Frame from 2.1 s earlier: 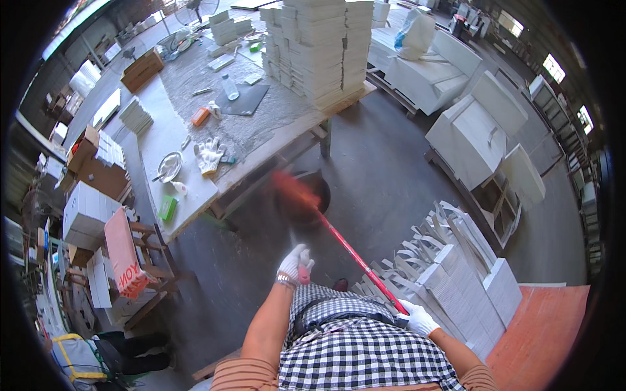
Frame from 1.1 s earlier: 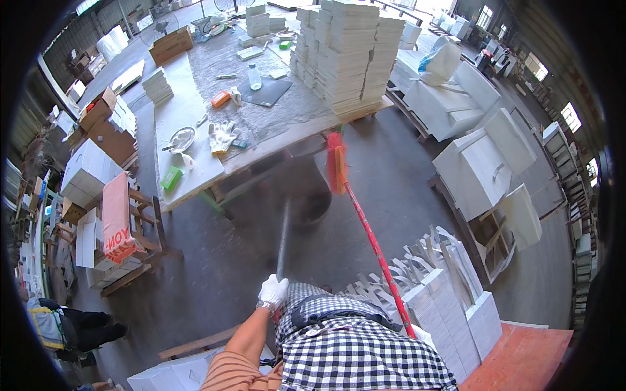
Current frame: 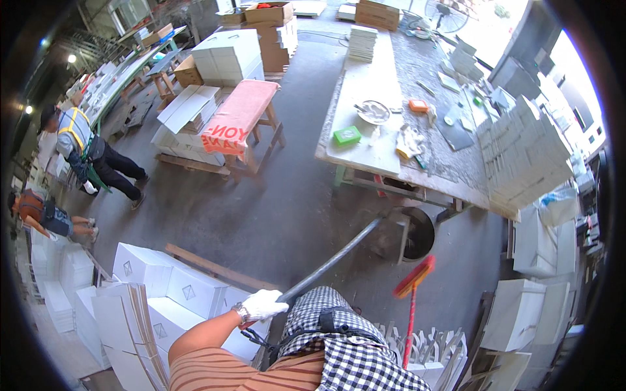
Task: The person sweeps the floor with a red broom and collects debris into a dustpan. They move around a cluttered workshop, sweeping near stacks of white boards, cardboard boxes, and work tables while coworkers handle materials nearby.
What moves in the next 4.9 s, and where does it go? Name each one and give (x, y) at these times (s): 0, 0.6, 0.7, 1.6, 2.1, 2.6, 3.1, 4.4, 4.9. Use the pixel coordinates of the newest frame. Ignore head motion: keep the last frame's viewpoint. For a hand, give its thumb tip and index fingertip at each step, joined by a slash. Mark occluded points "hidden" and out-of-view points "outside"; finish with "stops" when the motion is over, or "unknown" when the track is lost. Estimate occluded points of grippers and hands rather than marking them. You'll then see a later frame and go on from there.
red broom: (412, 308) (343, 280) (320, 262) (327, 238) (296, 194) (297, 163) (308, 185) (308, 155) (299, 132)
long-handled metal dustpan: (367, 232) (225, 239) (214, 243) (208, 247) (217, 235) (211, 217) (214, 205) (207, 206) (207, 199)
left hand: (290, 306)/(279, 308) (233, 289)/(237, 296) (222, 293)/(227, 300) (201, 293)/(206, 288) (188, 254)/(190, 254) (177, 228)/(176, 226) (176, 221)/(177, 221) (170, 201)/(172, 205) (176, 195)/(178, 197)
right hand: (400, 362)/(402, 360) (385, 336)/(386, 337) (374, 319)/(375, 321) (383, 270)/(377, 261) (331, 228)/(329, 221) (304, 195)/(310, 189) (306, 231)/(318, 225) (288, 171)/(296, 175) (283, 156)/(295, 156)

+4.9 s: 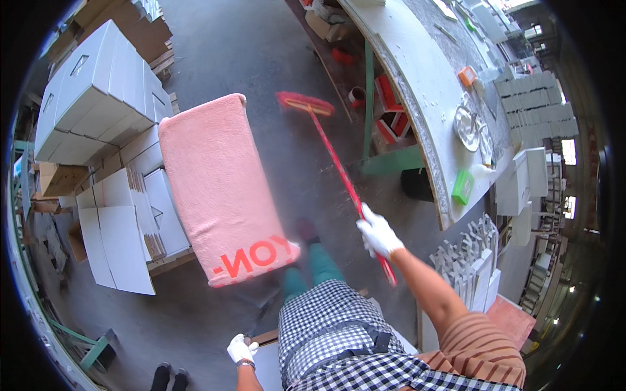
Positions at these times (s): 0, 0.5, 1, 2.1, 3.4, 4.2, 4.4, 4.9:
red broom: (337, 164) (363, 255) (316, 184) (405, 280) (375, 262) (403, 296) (389, 291) (458, 290)
long-handled metal dustpan: (264, 303) (262, 304) (259, 313) (280, 318) (287, 314) (285, 313) (291, 309) (319, 285)
left hand: (240, 337)/(243, 335) (247, 333)/(251, 336) (242, 332)/(246, 332) (261, 337)/(262, 339) (268, 341)/(266, 342) (264, 339)/(266, 342) (262, 342)/(263, 347) (281, 332)/(283, 339)
right hand: (362, 225)/(364, 207) (392, 327)/(394, 311) (352, 247)/(348, 231) (421, 331)/(420, 320) (386, 308)/(383, 295) (426, 327)/(423, 321) (410, 306)/(406, 305) (465, 306)/(461, 304)

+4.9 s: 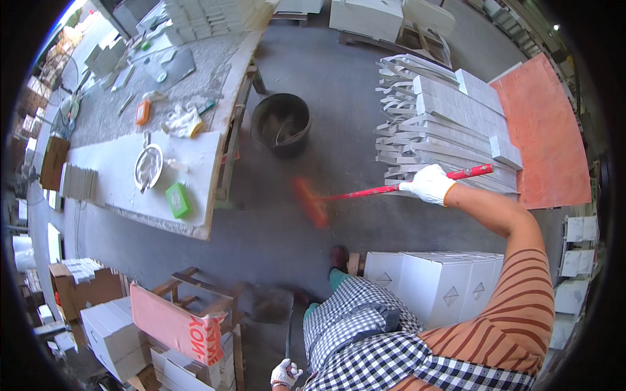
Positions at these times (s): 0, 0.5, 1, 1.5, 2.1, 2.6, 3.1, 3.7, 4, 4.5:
red broom: (377, 191) (371, 182) (363, 227) (370, 202) (343, 172) (288, 214) (278, 268) (291, 243) (300, 196) (310, 218)
long-handled metal dustpan: (282, 308) (290, 280) (286, 277) (270, 294) (277, 302) (319, 314) (329, 325) (340, 293) (363, 237) (390, 159)
left hand: (285, 359)/(288, 364) (276, 339)/(279, 341) (268, 320)/(270, 324) (270, 335)/(273, 337) (315, 345)/(317, 346) (374, 323)/(379, 321) (401, 300)/(401, 295) (420, 209)/(423, 206) (429, 142)/(429, 139) (426, 81)/(427, 86)
right hand: (408, 192)/(408, 190) (406, 190)/(398, 187) (397, 228)/(398, 228) (406, 208)/(408, 206) (394, 144)/(390, 145) (336, 158)/(325, 161) (305, 202)/(297, 203) (293, 159)/(287, 172) (285, 105)/(280, 120) (299, 149)/(295, 160)

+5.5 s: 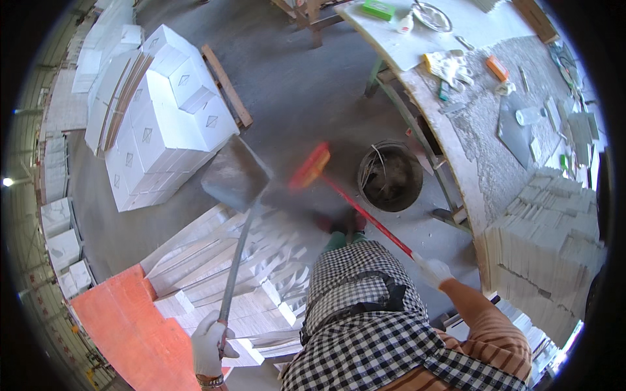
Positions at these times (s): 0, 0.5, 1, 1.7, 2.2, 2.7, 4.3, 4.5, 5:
red broom: (359, 208) (345, 182) (356, 269) (371, 271) (370, 266) (386, 298) (430, 329) (458, 336) (470, 339)
long-handled metal dustpan: (246, 195) (245, 182) (265, 187) (255, 193) (293, 204) (305, 202) (295, 185) stops
left hand: (221, 326)/(225, 320) (197, 303)/(208, 306) (204, 296)/(210, 286) (216, 317)/(217, 303) (248, 319)/(249, 308) (271, 282)/(271, 284) unknown
right hand: (419, 265)/(413, 255) (379, 245)/(377, 231) (400, 344)/(402, 331) (416, 325)/(411, 313) (396, 310)/(393, 298) (406, 355)/(406, 349) (394, 371)/(401, 364) (421, 363)/(424, 357) (444, 362)/(442, 357)

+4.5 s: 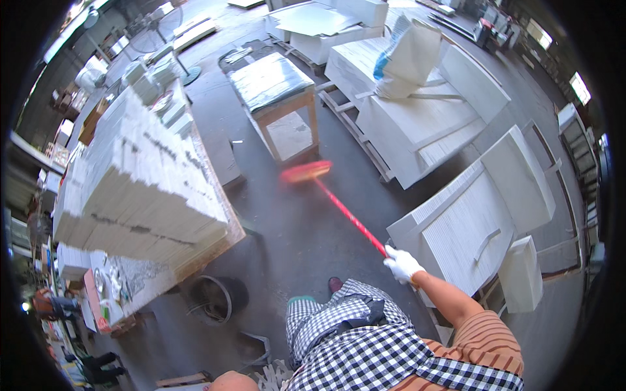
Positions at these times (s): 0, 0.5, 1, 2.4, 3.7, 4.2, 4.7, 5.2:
red broom: (345, 211) (358, 178) (352, 146) (264, 156) (245, 129) (222, 107) (222, 101) (217, 94)
wooden cart with plastic-wrapped top: (272, 98) (272, 98) (272, 98) (265, 94) (291, 85) (292, 89) (294, 97) (304, 97)
right hand: (387, 262)/(386, 250) (386, 223)/(386, 219) (357, 176)/(359, 176) (318, 110)/(303, 122) (356, 51)/(361, 53) (254, 61)/(256, 55) (237, 57)/(245, 58) (246, 54)/(259, 54)

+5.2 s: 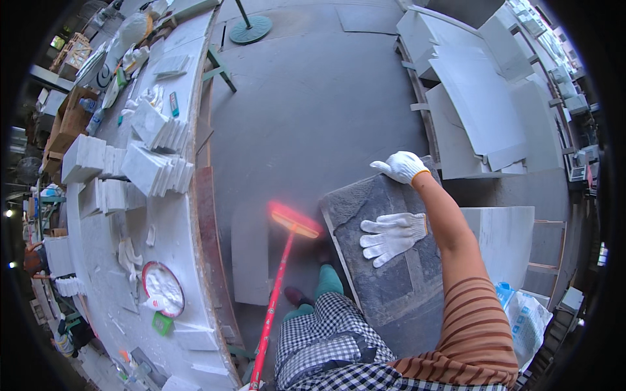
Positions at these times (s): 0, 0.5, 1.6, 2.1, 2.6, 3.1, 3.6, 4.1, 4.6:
red broom: (276, 288) (262, 265) (325, 242) (259, 192) (321, 256) (322, 304) (307, 309) (316, 362) (324, 330)
wooden cart with plastic-wrapped top: (396, 279) (421, 248) (421, 238) stops
left hand: outside/(261, 384) (259, 376)/(264, 365) (266, 339)/(277, 338) (271, 361)/(278, 361) (268, 361)/(273, 355) (304, 373)/(311, 366) (323, 360)/(334, 363) outside (331, 389)/(339, 388)
right hand: (373, 165)/(394, 173) (422, 140)/(435, 149) (362, 290)/(364, 275) (296, 211)/(293, 205) (367, 294)/(366, 281) (347, 345)/(349, 332) (316, 335)/(321, 318) (317, 389)/(324, 369) (325, 337)/(329, 321)

